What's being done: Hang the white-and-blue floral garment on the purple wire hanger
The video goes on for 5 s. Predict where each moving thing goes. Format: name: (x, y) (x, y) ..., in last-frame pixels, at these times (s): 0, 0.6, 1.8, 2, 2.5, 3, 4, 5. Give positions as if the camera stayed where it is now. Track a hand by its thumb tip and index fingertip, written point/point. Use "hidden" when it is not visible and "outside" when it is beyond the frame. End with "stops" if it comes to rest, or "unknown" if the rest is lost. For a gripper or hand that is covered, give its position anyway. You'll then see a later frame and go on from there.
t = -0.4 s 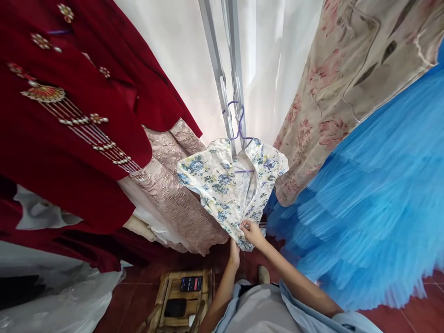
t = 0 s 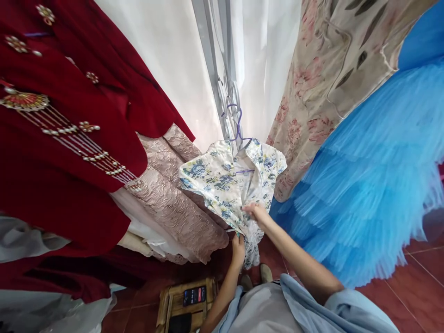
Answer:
white-and-blue floral garment: (234, 188) (244, 192) (250, 184) (250, 186) (231, 187) (254, 196) (283, 220) (227, 176)
left hand: (244, 233)/(245, 233) (206, 208)/(200, 204) (241, 142)/(238, 145) (228, 138)/(229, 139) (169, 169)/(176, 165) (207, 188)/(213, 188) (255, 231)/(253, 231) (199, 139)/(192, 125)
right hand: (243, 206)/(250, 212) (241, 141)/(245, 149) (244, 149)/(249, 158) (241, 169)/(245, 176) (237, 211)/(237, 212) (234, 223)/(234, 202) (292, 180)/(294, 186) (265, 140)/(267, 150)

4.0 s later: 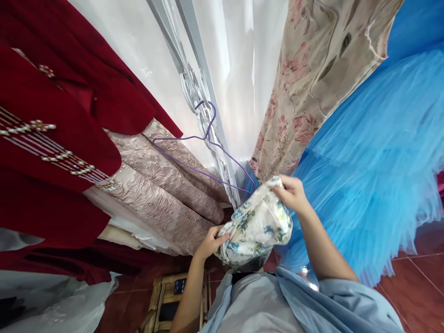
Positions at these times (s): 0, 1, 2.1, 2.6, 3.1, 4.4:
white-and-blue floral garment: (257, 227) (201, 178) (170, 227) (216, 209) (224, 190) (220, 188)
left hand: (230, 234)/(231, 233) (170, 138)/(165, 121) unknown
right hand: (265, 186)/(270, 192) (242, 140)/(246, 151) (256, 218)/(253, 222) (265, 239)/(264, 245) (229, 225)/(231, 225) unknown

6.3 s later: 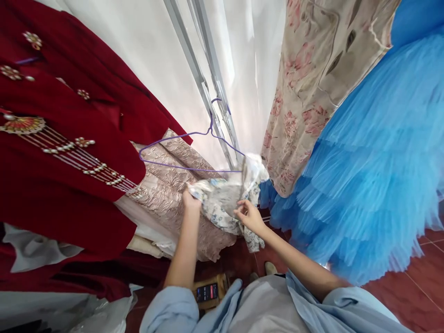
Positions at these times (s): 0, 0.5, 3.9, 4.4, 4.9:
white-and-blue floral garment: (231, 199) (270, 228) (235, 191) (240, 190) (235, 191)
left hand: (197, 177)/(203, 184) (258, 224)/(260, 215) (254, 229)/(254, 224) (265, 233)/(262, 229) (216, 155)/(220, 147)
right hand: (234, 213)/(236, 204) (267, 200)/(272, 204) (246, 219)/(251, 227) (225, 132)/(227, 143) (229, 149)/(231, 157)

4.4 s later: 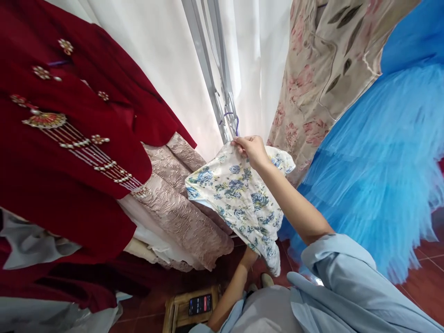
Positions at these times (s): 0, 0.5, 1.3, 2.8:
white-and-blue floral garment: (243, 194) (240, 194) (231, 199) (266, 222)
left hand: (265, 240)/(262, 236) (224, 158)/(228, 151) unknown
right hand: (233, 138)/(234, 148) (236, 154)/(237, 162) (233, 215)/(234, 212) (317, 223)/(301, 216)

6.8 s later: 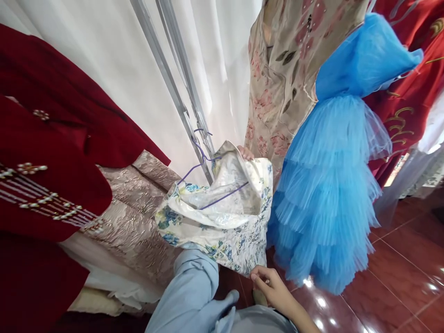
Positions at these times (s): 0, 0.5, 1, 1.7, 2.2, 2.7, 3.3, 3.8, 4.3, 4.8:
white-and-blue floral garment: (222, 215) (214, 220) (212, 215) (210, 207) (206, 217) (213, 222) (215, 211) (204, 204) (233, 219) (255, 242)
right hand: (251, 274)/(252, 286) (246, 233)/(248, 226) (232, 233)/(241, 240) (213, 242)/(219, 252) (194, 164)/(197, 173) (213, 166)/(217, 169) (207, 173)/(208, 178) (221, 230)/(224, 235) (207, 245)/(205, 237) (264, 189)/(269, 192)

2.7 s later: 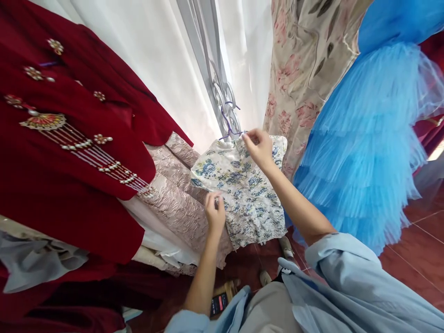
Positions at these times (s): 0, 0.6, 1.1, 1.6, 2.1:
white-and-blue floral garment: (243, 188) (244, 178) (232, 174) (259, 188) (283, 206)
left hand: (223, 197)/(225, 194) (233, 144)/(231, 144) (182, 141)/(183, 145) (235, 181)/(236, 183) (256, 213)/(256, 215)
right hand: (242, 135)/(244, 139) (235, 144)/(236, 149) (246, 200)/(250, 204) (237, 209)/(234, 203) (291, 157)/(296, 161)

